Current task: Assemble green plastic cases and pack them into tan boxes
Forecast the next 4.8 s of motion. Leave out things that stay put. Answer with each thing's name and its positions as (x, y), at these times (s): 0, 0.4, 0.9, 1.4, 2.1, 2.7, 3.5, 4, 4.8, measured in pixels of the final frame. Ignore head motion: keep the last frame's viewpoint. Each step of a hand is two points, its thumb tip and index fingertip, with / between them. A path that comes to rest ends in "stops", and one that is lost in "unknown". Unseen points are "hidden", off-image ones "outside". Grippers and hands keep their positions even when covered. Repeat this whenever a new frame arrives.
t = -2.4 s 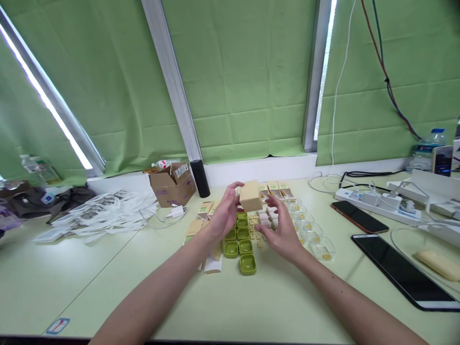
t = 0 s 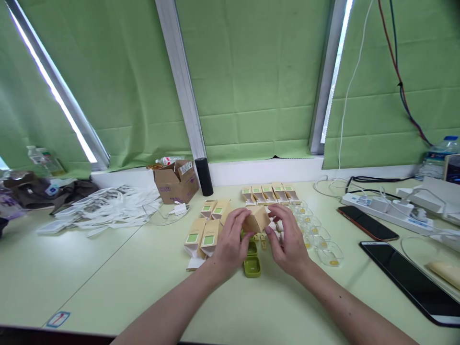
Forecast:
green plastic lid with ring handle: hidden hidden hidden hidden hidden hidden hidden (264, 218) (266, 242)
left hand: (248, 230)/(250, 212) (249, 232)/(259, 217) (249, 233)/(261, 219) (248, 233)/(259, 218) (245, 234)/(255, 219) (244, 233)/(250, 207) (246, 233)/(258, 213) (243, 229)/(252, 209) (241, 227)/(252, 208)
right hand: (269, 227)/(268, 210) (267, 231)/(265, 211) (267, 234)/(266, 219) (272, 233)/(271, 216) (281, 217)/(286, 203) (277, 226)/(263, 217) (263, 224)/(261, 226) (273, 217)/(273, 219) (261, 227)/(266, 234)

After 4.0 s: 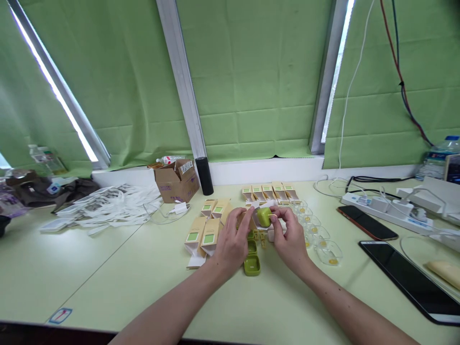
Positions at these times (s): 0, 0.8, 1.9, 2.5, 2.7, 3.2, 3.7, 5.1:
tan cardboard box: (255, 216) (254, 213) (250, 210) (243, 207) (243, 206) (244, 207) (247, 210) (255, 208)
green plastic lid with ring handle: (264, 217) (265, 240) hidden (279, 258) (279, 259) (278, 264) stops
clear plastic case base: hidden (266, 250) (277, 266) (280, 271) (279, 271) (277, 275) stops
left hand: (243, 228)/(252, 208) (241, 226)/(252, 207) (240, 223)/(244, 201) (237, 211)/(233, 200) (236, 211)/(236, 203) (237, 213)/(239, 204) (238, 212)/(242, 206) (250, 224)/(246, 209)
right hand: (272, 216)/(272, 219) (261, 226)/(266, 232) (295, 280)/(297, 296) (276, 248)/(273, 255) (276, 250)/(273, 257) (277, 252)/(269, 251) (249, 216)/(247, 212) (256, 215)/(258, 213)

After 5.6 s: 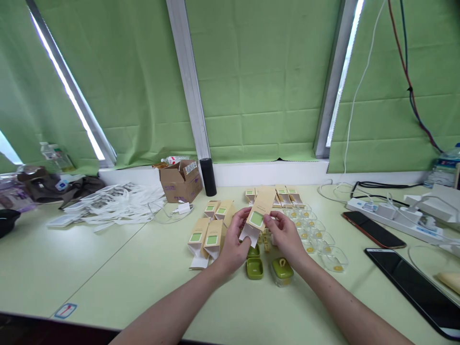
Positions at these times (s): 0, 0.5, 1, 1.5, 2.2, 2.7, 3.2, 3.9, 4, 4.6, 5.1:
tan cardboard box: (259, 212) (259, 211) (259, 210) (258, 215) (261, 217) (254, 213) (252, 206) (233, 186) (236, 189) (240, 197) (241, 198)
left hand: (254, 237)/(251, 211) (256, 229)/(252, 210) (254, 229)/(250, 210) (253, 226)/(251, 211) (251, 220)/(247, 225) (238, 220)/(244, 220) (237, 213)/(242, 212) (232, 184)/(227, 186) (236, 191)/(231, 191) (238, 190)/(234, 194) (268, 248)/(269, 230)
right hand: (263, 214)/(263, 216) (264, 214)/(266, 217) (264, 214)/(262, 215) (260, 216)/(260, 219) (263, 215)/(262, 215) (272, 224)/(270, 211) (279, 224)/(277, 215) (272, 232)/(267, 225) (272, 233)/(267, 225) (274, 230)/(270, 223) (292, 216)/(288, 210)

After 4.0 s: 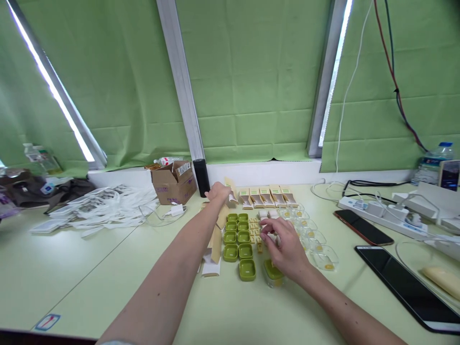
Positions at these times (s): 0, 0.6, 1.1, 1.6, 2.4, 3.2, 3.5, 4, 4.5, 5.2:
tan cardboard box: (230, 190) (234, 198) stops
green plastic lid with ring handle: (272, 270) (272, 270) (272, 270) (271, 252) (253, 226) (259, 220) (257, 223) (256, 226) (253, 231) (232, 215)
clear plastic case base: (273, 282) (273, 282) (273, 282) (274, 264) (259, 230) (262, 228) (262, 225) (262, 226) stops
left hand: (230, 191)/(225, 192) (232, 191)/(228, 195) (260, 250)/(261, 231) (270, 264)/(271, 249) (252, 226)/(251, 220) (245, 229)/(249, 222) (247, 226)/(249, 222) (252, 231)/(249, 223) (247, 229)/(247, 231) (232, 213)/(227, 217)
right hand: (265, 234)/(259, 226) (267, 231)/(262, 224) (284, 216)/(281, 211) (280, 218)/(278, 212) (253, 238)/(257, 219) (270, 221)/(260, 226) (262, 230)/(262, 216) (257, 235)/(259, 211) (257, 240)/(256, 222) (259, 237)/(265, 219)

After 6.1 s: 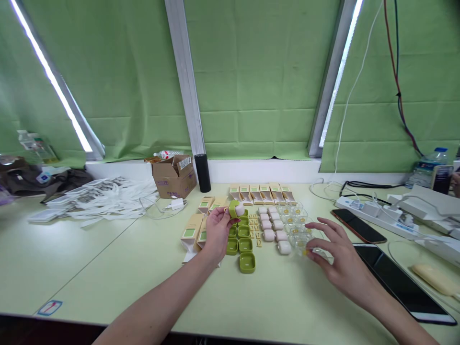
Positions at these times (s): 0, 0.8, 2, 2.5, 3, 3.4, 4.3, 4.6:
green plastic lid with ring handle: (234, 209) (238, 216) (257, 218) stops
clear plastic case base: (310, 248) hidden (304, 257) stops
white rounded insert: (240, 209) (243, 214) (251, 217) (250, 220) stops
left hand: (234, 208)/(227, 211) (240, 214)/(232, 215) (251, 225)/(255, 212) (248, 226)/(252, 213) (249, 227)/(254, 214) (250, 227)/(256, 216) (247, 225)/(253, 214) (243, 225)/(252, 215)
right hand: (310, 249)/(308, 253) (282, 237)/(276, 218) (252, 224)/(254, 210) (255, 218)/(253, 213) (256, 221)/(248, 212) (257, 222)/(248, 214) (255, 224)/(247, 212) (256, 226)/(248, 212)

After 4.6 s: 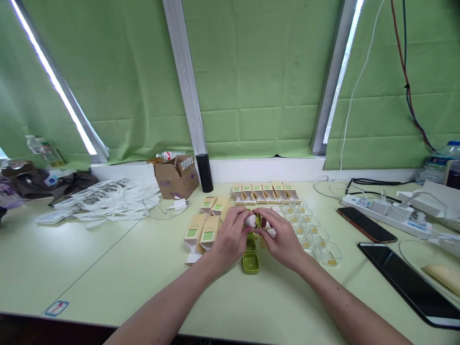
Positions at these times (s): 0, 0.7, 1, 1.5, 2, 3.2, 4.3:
green plastic lid with ring handle: (259, 220) (262, 210) (264, 208) (287, 195) (282, 198) (256, 219) (253, 221)
white rounded insert: (250, 220) (231, 202) (228, 202) (264, 228) hidden (271, 248) hidden
left hand: (245, 225)/(254, 214) (228, 201)/(231, 200) (223, 200)/(234, 200) (267, 236)/(264, 224) (280, 251)/(273, 242) (244, 225)/(249, 218) (250, 226)/(244, 237)
right hand: (258, 226)/(250, 212) (263, 216)/(264, 204) (265, 214)/(266, 203) (286, 199)/(290, 192) (282, 201)/(285, 193) (259, 225)/(258, 209) (255, 230)/(257, 216)

